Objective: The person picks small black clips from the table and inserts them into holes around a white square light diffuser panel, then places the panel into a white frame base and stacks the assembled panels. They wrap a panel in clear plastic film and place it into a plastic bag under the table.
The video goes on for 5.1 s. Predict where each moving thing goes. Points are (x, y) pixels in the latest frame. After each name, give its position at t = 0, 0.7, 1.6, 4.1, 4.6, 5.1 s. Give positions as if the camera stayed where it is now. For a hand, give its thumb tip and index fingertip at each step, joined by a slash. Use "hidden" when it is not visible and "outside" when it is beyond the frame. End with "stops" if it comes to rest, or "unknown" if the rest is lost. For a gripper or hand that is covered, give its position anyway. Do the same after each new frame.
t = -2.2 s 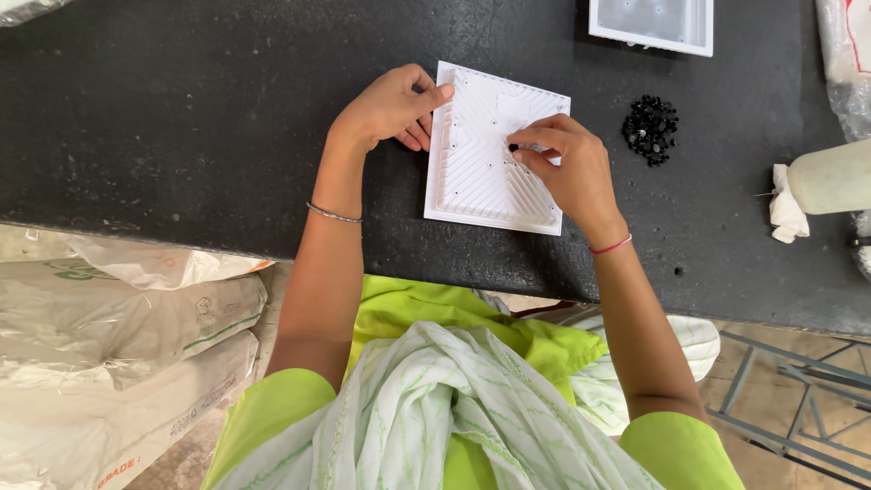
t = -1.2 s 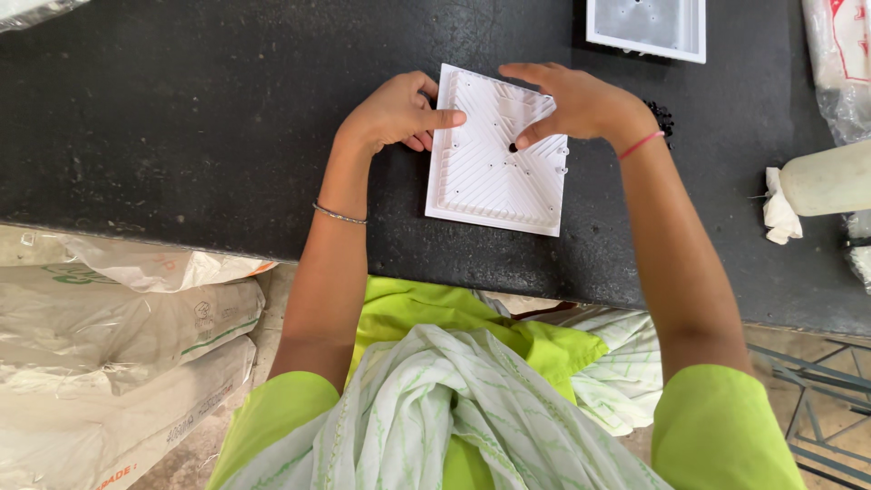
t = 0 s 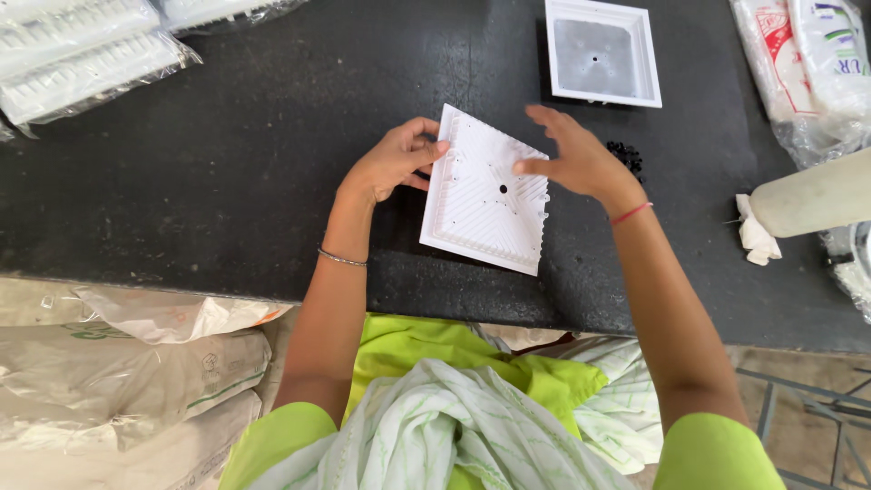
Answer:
white square ribbed panel: (490, 191) (548, 183) (619, 33) (603, 46) stops
white square ribbed panel: hidden hidden hidden hidden outside (403, 133)
clear plastic bag: hidden hidden hidden hidden outside (402, 130)
small black clip: (504, 189) (531, 209) (613, 38) hidden hidden hidden
left hand: (449, 143)/(447, 139) (449, 157)/(469, 128) (378, 79)/(387, 81) unknown
right hand: (514, 173)/(527, 104) (579, 174)/(575, 167) (620, 88)/(614, 81) (509, 137)/(509, 131) (496, 142)/(496, 136) (466, 163)/(475, 123)

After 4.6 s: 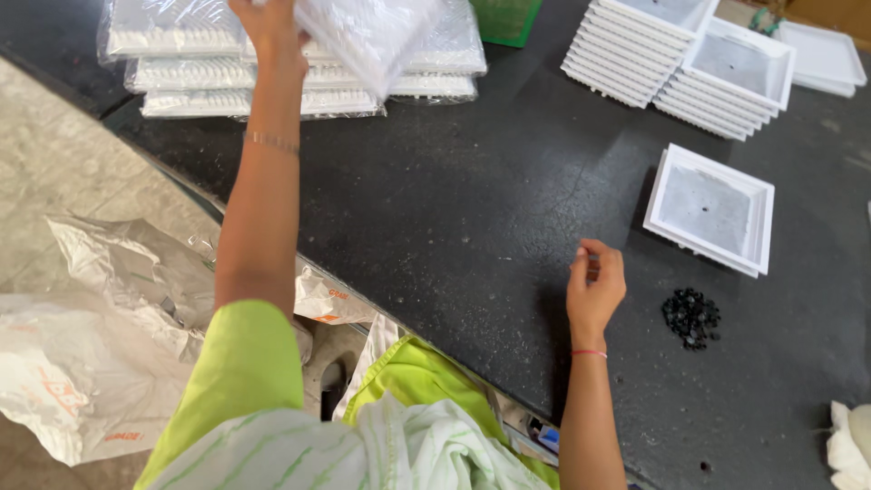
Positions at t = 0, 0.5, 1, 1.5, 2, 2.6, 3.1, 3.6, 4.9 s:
white square ribbed panel: (370, 24) (504, 211) (523, 240) (527, 244) (507, 219) (473, 224) (468, 225) (462, 224) (477, 230)
white square ribbed panel: hidden hidden hidden hidden hidden (508, 221) (500, 229) (490, 219) (515, 231)
clear plastic bag: (370, 24) (505, 208) (523, 237) (526, 240) (507, 217) (483, 222) (476, 221) (470, 220) (490, 221)
left hand: outside (465, 182)/(443, 137) (470, 241)/(472, 160) (531, 257)/(540, 188) (469, 202)/(470, 202) (483, 202)/(477, 165) (474, 198)/(470, 176) (453, 196)/(446, 187) (486, 191)/(485, 180)
right hand: (582, 250)/(584, 245) (547, 254)/(568, 227) (550, 268)/(580, 232) (548, 289)/(588, 248) (533, 265)/(558, 234) (495, 231)/(512, 193) (494, 188)/(490, 174) (500, 179)/(501, 176) (508, 183)/(520, 165)

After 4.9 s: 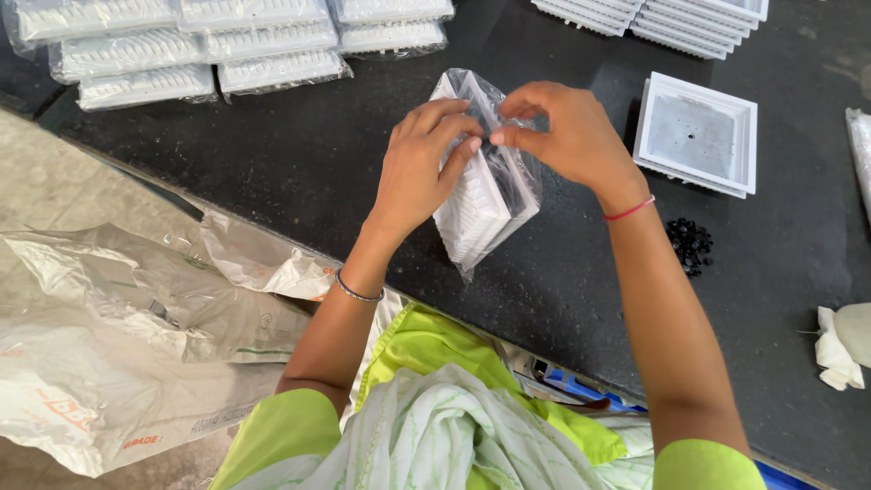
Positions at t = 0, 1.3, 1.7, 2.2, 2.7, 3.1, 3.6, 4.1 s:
white square ribbed panel: (471, 188) (500, 186) (531, 200) (549, 231) (563, 237) (569, 226) (580, 226) (575, 237)
clear plastic bag: (483, 177) (519, 164) (548, 197) (574, 231) (419, 192) (264, 192) (173, 255) hidden
left hand: (477, 145)/(474, 133) (542, 40)/(540, 38) (551, 89)/(547, 64) (486, 194)/(481, 197) (332, 149)/(325, 152) (172, 239)/(148, 228) (175, 307)/(167, 295) (306, 277)/(302, 279)
right hand: (498, 134)/(507, 112) (528, 135)/(544, 127) (574, 192)/(569, 184) (596, 243)/(595, 224) (615, 243)/(601, 233) (621, 233)/(605, 220) (634, 231)/(618, 222) (631, 241)/(613, 238)

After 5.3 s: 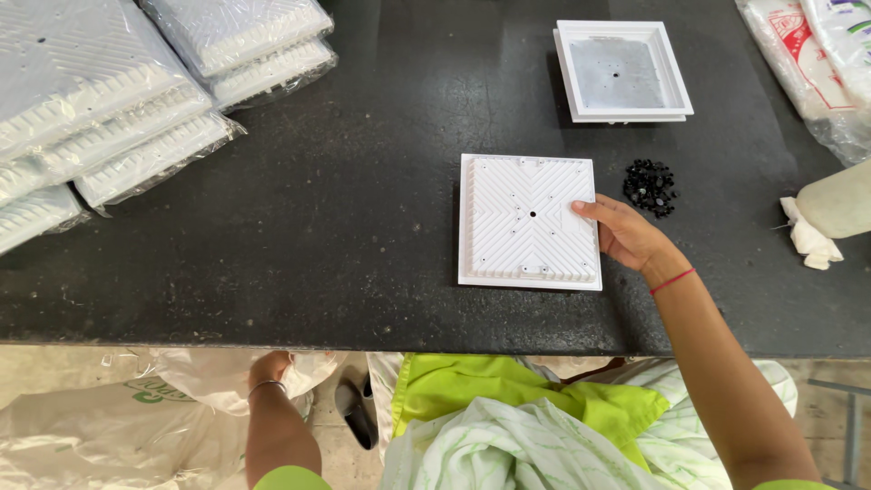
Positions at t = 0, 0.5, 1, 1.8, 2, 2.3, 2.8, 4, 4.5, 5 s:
white square ribbed panel: (529, 220) (524, 218) (505, 212) (472, 216) (472, 216) (472, 216) (470, 217) (484, 213) (495, 213) (497, 224)
white square ribbed panel: hidden hidden hidden hidden hidden hidden hidden hidden (446, 213) (402, 218)
left hand: (300, 340)/(294, 347) (267, 325)/(263, 333) (234, 323)/(224, 322) (180, 330)/(166, 331) (344, 250)/(324, 232) (415, 238)/(393, 217) (419, 244)/(399, 225) (411, 235)/(408, 224) (382, 231)/(382, 221) (336, 225)/(325, 204)
right hand: (578, 203)/(564, 204) (568, 199)/(556, 199) (541, 190)/(536, 189) (567, 224)/(554, 212) (560, 236)/(548, 220) (546, 242)/(541, 220) (549, 254)/(545, 231) (565, 233)/(552, 221) (567, 222)/(558, 218) (565, 233)/(562, 222)

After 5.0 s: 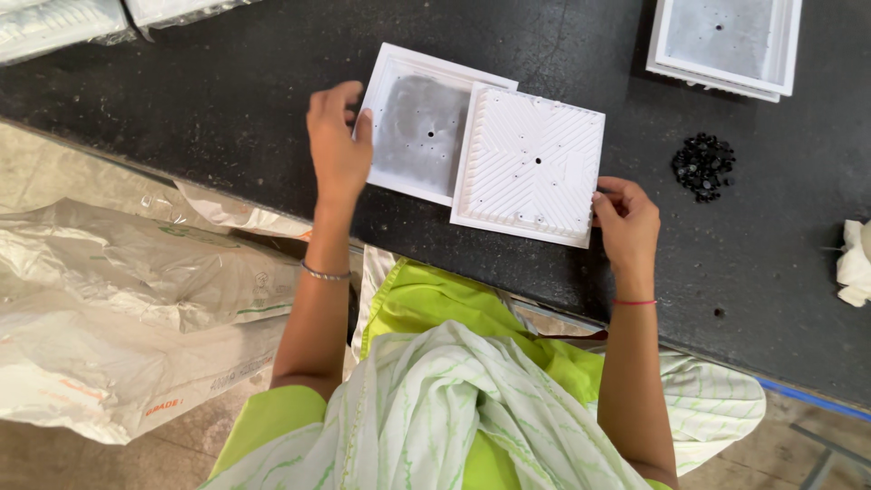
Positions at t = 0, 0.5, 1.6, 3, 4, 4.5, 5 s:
small black clip: hidden hidden hidden hidden (651, 193) (539, 164) (539, 165)
left hand: (369, 118)/(362, 92) (455, 156)/(448, 129) (456, 155)/(451, 139) (457, 155)/(456, 145) (456, 155)/(456, 144) (460, 155)/(459, 146) (456, 162)/(455, 141)
right hand: (597, 193)/(598, 182) (608, 221)/(608, 211) (684, 206)/(690, 205) (664, 218)/(673, 211) (649, 200)/(657, 191) (544, 171)/(545, 157) (542, 173)/(543, 160)

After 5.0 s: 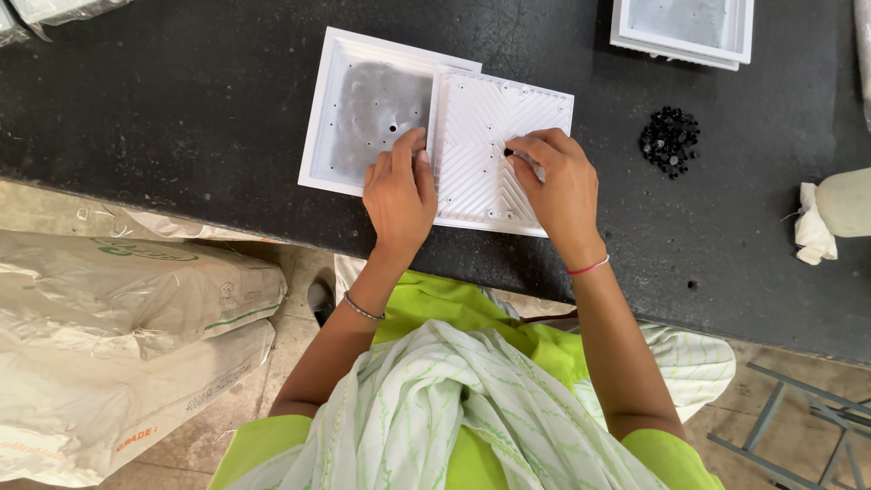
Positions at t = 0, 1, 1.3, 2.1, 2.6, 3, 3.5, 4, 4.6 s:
white square ribbed panel: (501, 154) (500, 154) (499, 154) (494, 157) (494, 154) (489, 152) (553, 188) (789, 46) outside
small black clip: (508, 151) (509, 151) (508, 152) (499, 151) (495, 149) (494, 146) (547, 189) (735, 54) outside
left hand: (422, 155)/(419, 132) (424, 154)/(421, 134) (425, 155)/(421, 133) (420, 157)/(420, 132) (418, 153)/(417, 131) (418, 149)/(413, 120) (463, 161)/(451, 110) (413, 176)/(373, 135) (393, 191)/(367, 162)
right hand: (512, 160)/(512, 146) (513, 149)/(520, 52) (515, 159)/(506, 59) (503, 161)/(491, 68) (562, 153)/(573, 132) (568, 168)/(564, 151) (620, 227)/(609, 197) (768, 145)/(800, 122) (697, 31)/(685, 8)

